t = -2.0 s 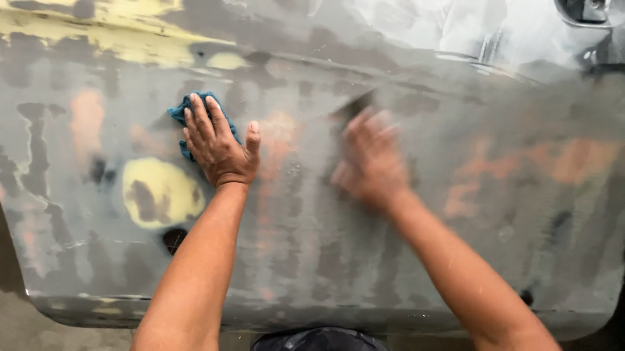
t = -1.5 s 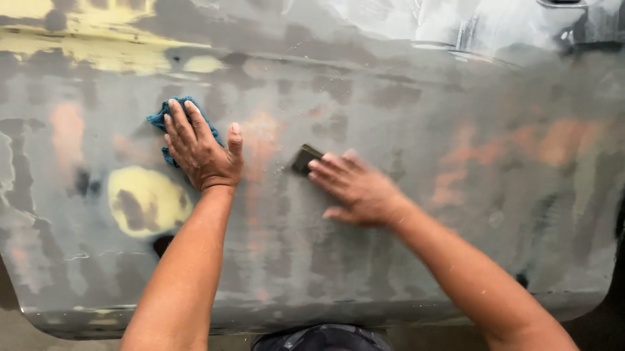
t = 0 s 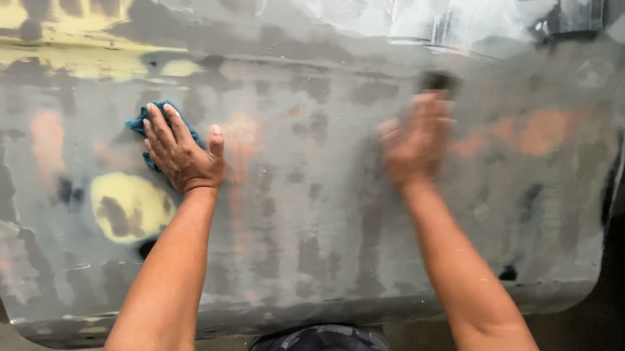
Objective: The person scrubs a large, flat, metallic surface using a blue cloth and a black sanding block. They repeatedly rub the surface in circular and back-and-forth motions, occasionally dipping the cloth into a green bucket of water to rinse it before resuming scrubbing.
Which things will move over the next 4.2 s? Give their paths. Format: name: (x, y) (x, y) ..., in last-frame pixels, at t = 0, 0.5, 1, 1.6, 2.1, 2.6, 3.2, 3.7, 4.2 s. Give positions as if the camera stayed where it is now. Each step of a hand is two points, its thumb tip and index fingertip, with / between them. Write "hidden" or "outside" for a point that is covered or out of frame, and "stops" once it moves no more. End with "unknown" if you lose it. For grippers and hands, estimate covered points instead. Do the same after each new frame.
blue cloth: (162, 134) (197, 135) (210, 138) stops
black sanding block: (436, 95) (329, 123) (287, 154) (347, 88) (377, 68) (337, 94) (316, 94) (353, 65) (273, 112)
left hand: (217, 126)/(166, 106) (254, 148)/(212, 110) (266, 159)/(235, 118) (263, 158)/(234, 122) (268, 160)/(236, 120) stops
right hand: (388, 126)/(422, 94) (311, 174)/(319, 132) (295, 188)/(297, 144) (335, 134)/(338, 94) (327, 119)/(338, 84) (313, 131)/(324, 99) (300, 157)/(293, 120) (317, 98)/(340, 65) (276, 165)/(264, 127)

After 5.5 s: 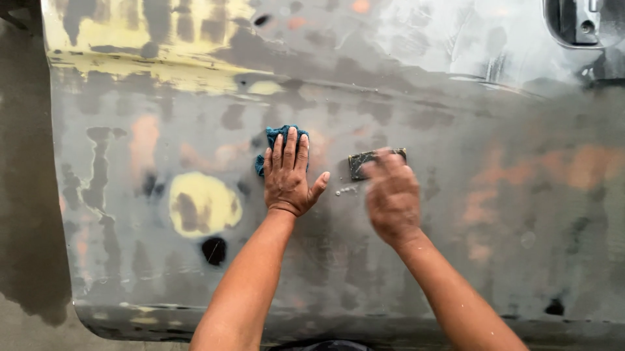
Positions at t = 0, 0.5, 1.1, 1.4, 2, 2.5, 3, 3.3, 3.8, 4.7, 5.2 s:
blue cloth: (282, 150) (284, 149) (283, 148) (282, 148) (281, 149) (376, 96) (253, 144) (396, 173) (280, 177) (281, 207) (298, 192)
black sanding block: (376, 164) (349, 157) (389, 87) (390, 100) (408, 165) (476, 161) (480, 171) (480, 167) (480, 169) (426, 207) (420, 195)
left hand: (327, 173)/(303, 136) (329, 173)/(304, 137) (328, 173)/(301, 135) (331, 177)/(301, 137) (319, 167)/(302, 134) (414, 130)/(413, 87) (286, 159)/(266, 132) (415, 210)/(424, 180) (321, 191)/(292, 165) (316, 218)/(298, 188) (337, 209)/(320, 178)
right hand: (372, 184)/(368, 163) (329, 199)/(325, 160) (344, 113)/(355, 77) (362, 127)/(372, 91) (384, 200)/(388, 166) (457, 170)/(474, 150) (456, 171)/(482, 154) (462, 169)/(483, 150) (447, 170)/(484, 151) (390, 211)/(416, 191) (382, 208)/(405, 184)

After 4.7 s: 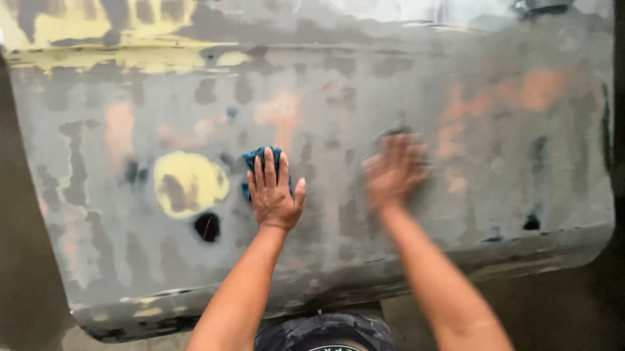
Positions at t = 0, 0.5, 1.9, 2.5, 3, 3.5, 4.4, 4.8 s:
blue cloth: (265, 173) (279, 155) (279, 157) (278, 156) (277, 156) (326, 93) (394, 222) (259, 247)
black sanding block: (401, 151) (394, 142) (429, 86) (403, 78) (386, 81) (476, 154) (467, 156) (417, 171)
left hand: (301, 178)/(279, 152) (319, 166)/(298, 139) (320, 169)/(295, 141) (321, 168)/(294, 140) (321, 168)/(292, 140) (369, 110)/(348, 74) (413, 264)/(418, 233) (302, 257)/(274, 230)
right hand: (370, 163)/(390, 139) (362, 162)/(379, 134) (397, 98)/(416, 73) (374, 100)/(385, 71) (361, 107)/(368, 77) (448, 165)/(464, 142) (443, 170)/(455, 145) (388, 196)/(404, 162)

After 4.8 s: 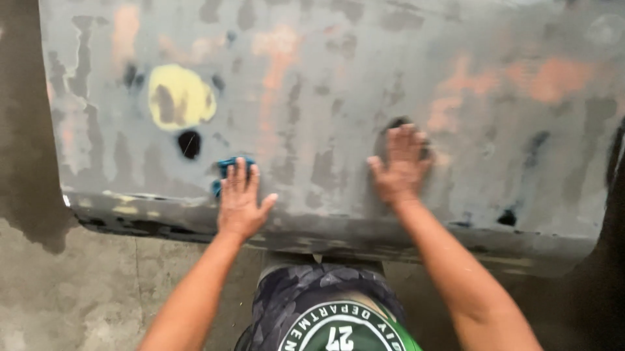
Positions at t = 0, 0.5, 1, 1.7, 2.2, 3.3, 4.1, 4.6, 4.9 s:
blue cloth: (234, 175) (263, 186) (223, 183) (219, 183) (219, 177) (401, 196) (326, 47) (288, 41) (288, 41)
black sanding block: (406, 140) (466, 167) (369, 184) (412, 165) (389, 149) (503, 113) (504, 113) (371, 67) (519, 28)
left hand: (273, 197)/(252, 164) (282, 219)/(281, 186) (234, 196)/(232, 168) (230, 197)/(217, 167) (233, 193)/(220, 160) (404, 221)/(421, 195) (343, 73)/(336, 38) (318, 54)/(291, 23) (318, 51)/(290, 21)
right hand: (372, 160)/(395, 128) (420, 161)/(455, 144) (348, 196)/(361, 170) (380, 156)/(412, 147) (365, 154)/(383, 134) (471, 119)/(497, 101) (468, 120)/(500, 100) (360, 97)/(362, 59) (476, 34)/(513, 16)

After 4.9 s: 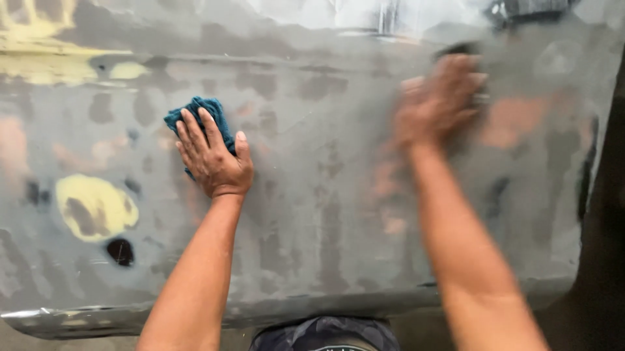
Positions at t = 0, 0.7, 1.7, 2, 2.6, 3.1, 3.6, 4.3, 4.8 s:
blue cloth: (200, 130) (344, 82) (241, 252) (252, 239) (97, 303) (67, 294) outside outside outside
black sanding block: (461, 73) (457, 157) (307, 234) (346, 175) (224, 292) (93, 243) (15, 255) (27, 273) outside
left hand: (239, 132)/(197, 106) (378, 106)/(366, 62) (254, 274)/(250, 247) (276, 257)/(266, 233) (119, 297)/(89, 287) (94, 296)/(66, 280) (19, 283)/outside outside outside
right hand: (414, 83)/(453, 58) (421, 178)/(445, 150) (303, 265)/(290, 241) (321, 198)/(332, 165) (226, 321)/(207, 297) (91, 268)/(68, 242) (21, 282)/(0, 257) (14, 291)/(16, 265) outside

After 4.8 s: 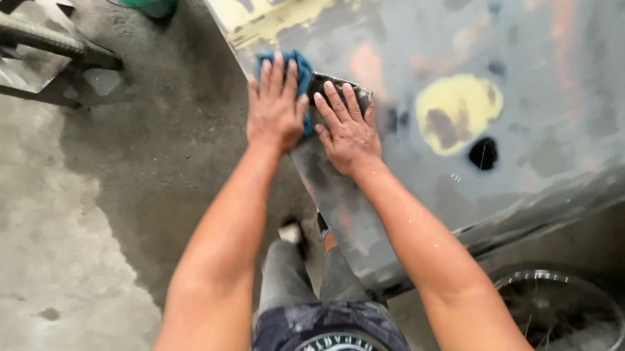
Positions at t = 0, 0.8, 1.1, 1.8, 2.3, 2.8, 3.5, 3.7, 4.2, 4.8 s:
blue cloth: (287, 86) (257, 52) (240, 45) outside outside outside outside outside hidden hidden
black sanding block: (340, 97) (318, 138) (300, 153) outside outside outside outside outside outside (168, 7)
left hand: (306, 102)/(291, 66) (235, 82)/(265, 54) (235, 63)/(246, 43) outside outside outside outside outside outside (171, 21)/(175, 23)
right hand: (317, 133)/(317, 100) (283, 152)/(305, 124) (289, 172)/(288, 142) outside outside outside (170, 2)/(174, 3) outside outside outside

